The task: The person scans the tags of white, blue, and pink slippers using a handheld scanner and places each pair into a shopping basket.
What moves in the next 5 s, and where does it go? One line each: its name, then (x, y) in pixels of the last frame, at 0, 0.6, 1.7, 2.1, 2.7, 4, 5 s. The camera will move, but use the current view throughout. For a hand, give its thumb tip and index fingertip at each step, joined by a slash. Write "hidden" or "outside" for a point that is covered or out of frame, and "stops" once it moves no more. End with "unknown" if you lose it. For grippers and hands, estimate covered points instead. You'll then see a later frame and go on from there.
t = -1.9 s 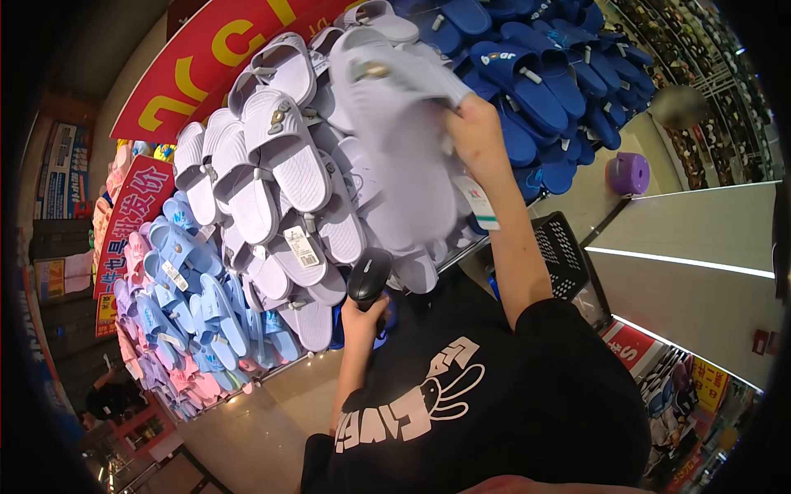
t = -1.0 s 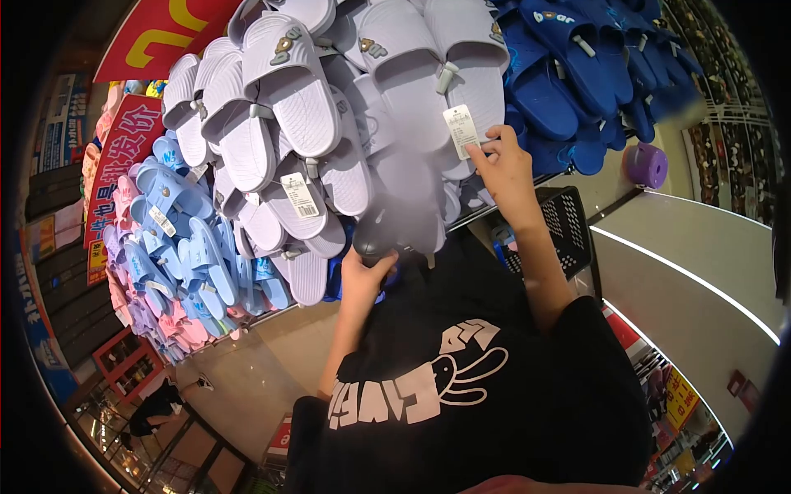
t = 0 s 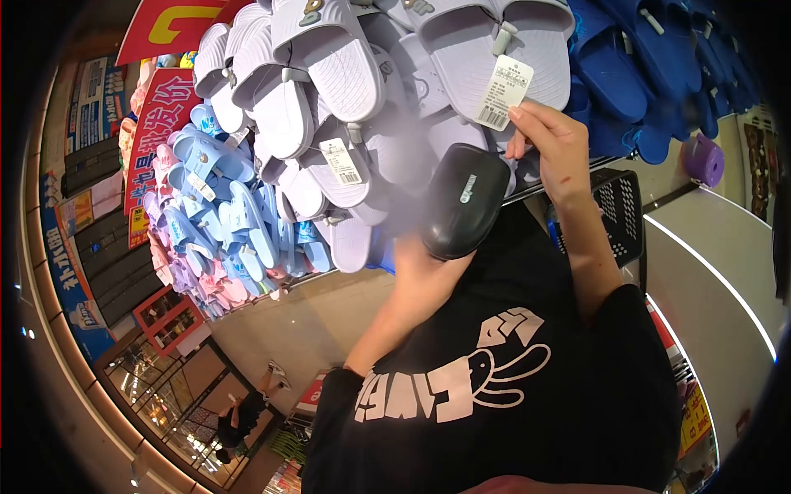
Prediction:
black handheld barcode scanner: (465, 200) (484, 189) (379, 258) (364, 265) (538, 282) (564, 252) (588, 289)
pair of lavender-white slippers: (497, 49) (497, 49) (481, 26) (487, 27) (612, 304) (596, 212) (684, 159)
black shopping basket with blue handle: (612, 220) (612, 220) (612, 220) (612, 220) (612, 220) (612, 220) (632, 269)
left hand: (478, 246)/(467, 222) (477, 237)/(473, 209) (401, 288)/(401, 278) (386, 294)/(386, 281) (531, 303)/(538, 286) (565, 264)/(565, 250) (576, 290)/(578, 273)
right hand: (513, 114)/(502, 111) (521, 121)/(512, 117) (474, 32)/(509, 26) (498, 19)/(514, 19) (601, 288)/(604, 292) (575, 213)/(576, 215) (557, 307)/(559, 300)

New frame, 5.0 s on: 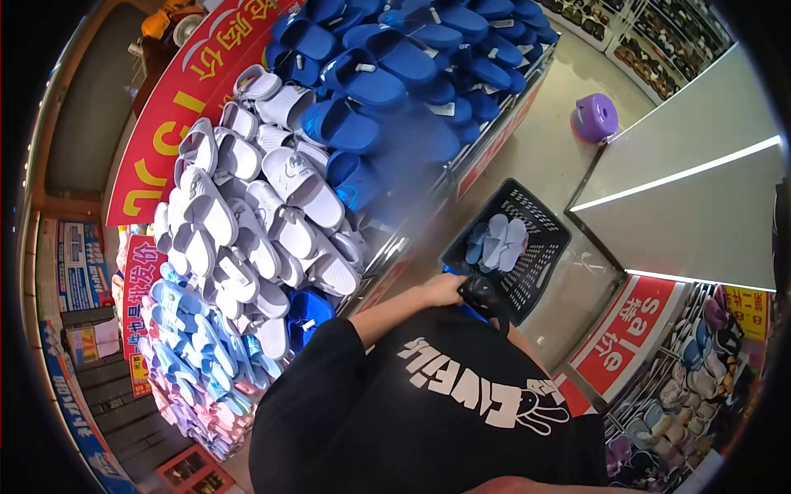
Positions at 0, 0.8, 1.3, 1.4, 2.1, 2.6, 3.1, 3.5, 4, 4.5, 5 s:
black handheld barcode scanner: (481, 294) (540, 205) (562, 145) (555, 146) (496, 50) (463, 41) (452, 33) (454, 44) (444, 25) (479, 35) (480, 49)
pair of dark blue slippers: (402, 35) (402, 35) (402, 35) (402, 35) (402, 35) (422, 36) outside outside outside outside (426, 14)
black shopping basket with blue handle: (509, 249) (555, 175) (574, 104) (571, 107) outside stops
left hand: (465, 301)/(463, 288) (528, 221)/(526, 207) (555, 158)/(551, 149) (546, 159)/(545, 150) (501, 57)/(494, 58) (485, 46)/(480, 48) (475, 36)/(453, 32) (480, 47)/(458, 42) (456, 22)/(439, 20) (486, 49)/(469, 35) (494, 61)/(477, 53)
right hand: (487, 331)/(489, 325) (559, 244)/(555, 236) (581, 175)/(581, 174) (583, 164)/(583, 163) (543, 68)/(540, 67) (417, 19)/(425, 20) outside outside outside outside outside/(437, 4)

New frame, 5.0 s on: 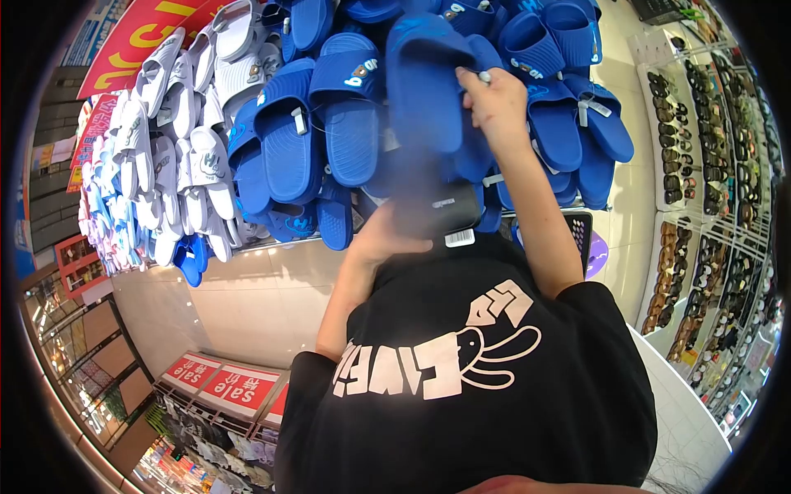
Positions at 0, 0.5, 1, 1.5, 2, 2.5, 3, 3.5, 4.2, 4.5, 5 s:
black handheld barcode scanner: (439, 210) (444, 198) (418, 215) (415, 225) (392, 271) (377, 270) (384, 255) (361, 261) (377, 324) (415, 309) (518, 310)
pair of dark blue slippers: (442, 93) (429, 88) (430, 100) (430, 100) (430, 100) (430, 100) (430, 100) (430, 100) (468, 130) (500, 281) (507, 290)
left hand: (424, 247)/(432, 208) (435, 232)/(441, 195) (412, 248)/(416, 207) (406, 257)/(412, 211) (378, 308)/(385, 268) (366, 305)/(370, 273) (367, 291)/(368, 261) (349, 282)/(346, 261) (367, 336)/(364, 327) (403, 328)/(404, 308) (509, 320)/(509, 308)
right hand: (458, 72)/(469, 95) (431, 73)/(447, 80) (469, 173)/(465, 159) (437, 203)/(425, 190) (469, 170)/(451, 178) (436, 174)/(437, 163) (413, 168)/(409, 153) (473, 147)/(480, 138) (470, 156)/(480, 167) (511, 309)/(512, 313) (522, 317)/(518, 321)

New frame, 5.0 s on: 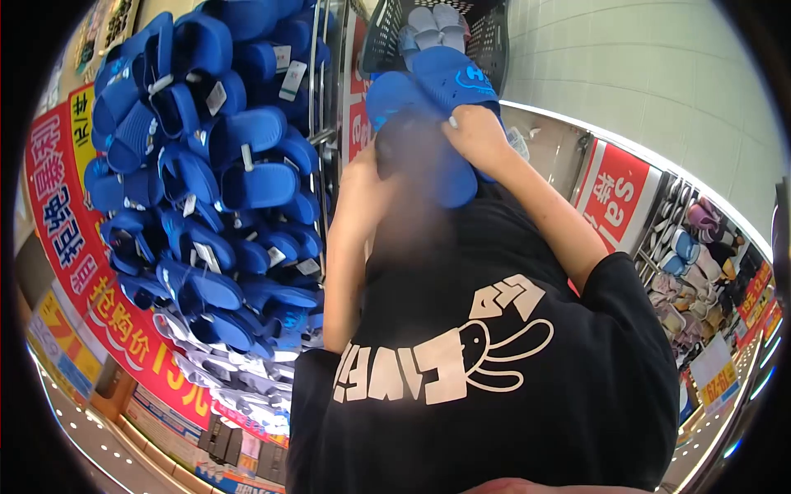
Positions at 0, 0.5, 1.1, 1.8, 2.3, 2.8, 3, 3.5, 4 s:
black handheld barcode scanner: (402, 146) (403, 62) (384, 71) (390, 62) (394, 111) (415, 155) (423, 172) (440, 209) hidden
pair of dark blue slippers: (435, 111) (455, 53) (450, 55) (439, 49) stops
black shopping basket with blue handle: (439, 43) (439, 43) (439, 43) (437, 7) (438, 9) (432, 46) (442, 74) (451, 105) (437, 101)
left hand: (408, 169)/(396, 160) (407, 82)/(400, 78) (392, 80)/(382, 69) (393, 77)/(396, 65) (405, 127)/(425, 98) (416, 148)/(419, 129) (422, 183)/(428, 160) (423, 233)/(432, 212) (428, 230)/(441, 214)
right hand: (445, 123)/(457, 125) (457, 13)/(465, 28) (442, 35)/(448, 39) (441, 83)/(446, 85) (453, 121)/(459, 118) (464, 138)/(462, 133) (463, 166)/(463, 156) (468, 201)/(463, 189) (444, 114)/(446, 91)

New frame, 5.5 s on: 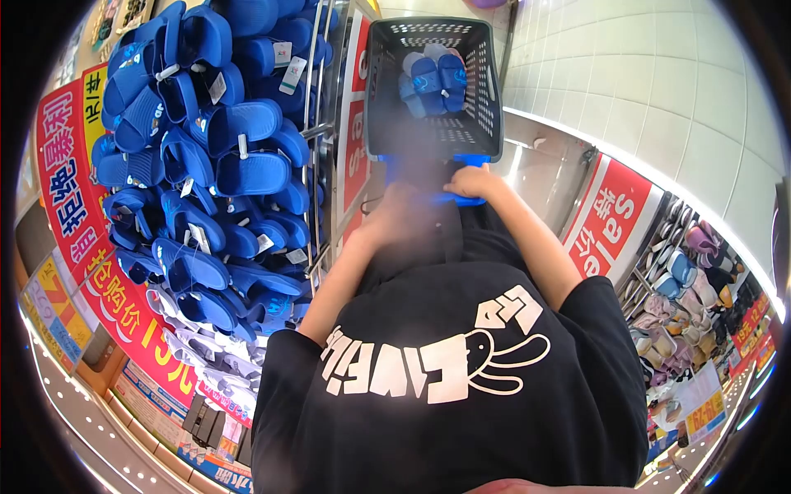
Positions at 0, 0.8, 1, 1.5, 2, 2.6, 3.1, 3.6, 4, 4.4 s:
black handheld barcode scanner: (426, 198) (499, 189) (500, 178) hidden hidden (389, 218) (371, 240) (358, 243) (366, 248) (394, 239)
black shopping basket with blue handle: (434, 91) (462, 67) (466, 61) (469, 47) (455, 60) (467, 110) (465, 142) (475, 167) (486, 174) (490, 167)
left hand: (408, 227)/(418, 211) (490, 192)/(491, 158) (490, 176)/(492, 149) (395, 191)/(393, 181) (380, 202)/(374, 196) (390, 231)/(376, 226) (371, 253)/(365, 244) (358, 257)/(360, 249) (365, 263)/(363, 254) (390, 253)/(385, 246)
right hand: (445, 187)/(457, 188) (528, 137)/(534, 145) (538, 113)/(547, 129) (531, 90)/(543, 97) (452, 146)/(470, 157) (453, 225)/(473, 223) (500, 241)/(519, 236) (540, 256)/(553, 249) (558, 260)/(566, 254) (516, 236)/(517, 232)

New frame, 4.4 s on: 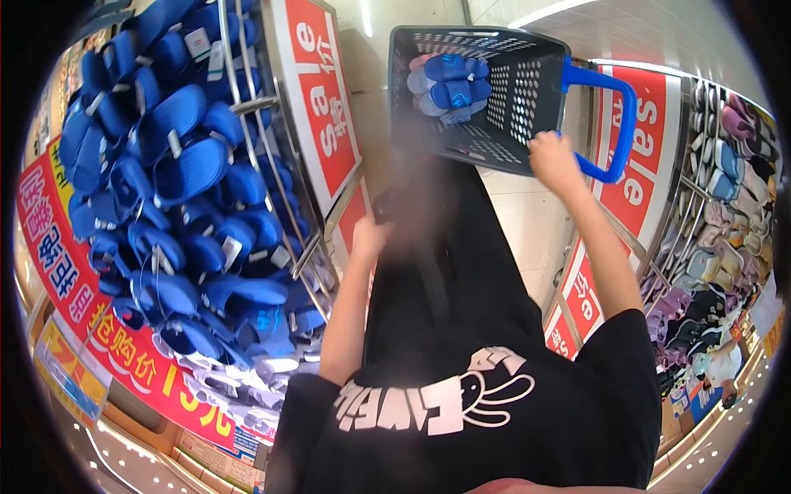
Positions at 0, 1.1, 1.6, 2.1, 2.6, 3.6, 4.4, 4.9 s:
black handheld barcode scanner: (391, 207) (417, 205) (405, 203) (298, 334) (214, 372) (165, 288) (121, 260) (131, 262)
pair of dark blue slippers: (456, 82) (446, 85) (464, 130) (256, 265) (86, 283) (97, 250) (111, 231) (111, 231)
left hand: (390, 226)/(382, 220) (412, 217)/(404, 201) (412, 234)/(395, 218) (331, 354)/(290, 333) (236, 381)/(208, 373) (178, 300)/(168, 296) (131, 265)/(133, 255) (137, 265)/(142, 254)
right hand: (536, 158)/(537, 153) (445, 77)/(459, 81) (460, 127)/(477, 124) (282, 225)/(286, 223) (69, 276)/(72, 271) (83, 253)/(90, 225) (150, 179)/(146, 148) (157, 199)/(158, 182)

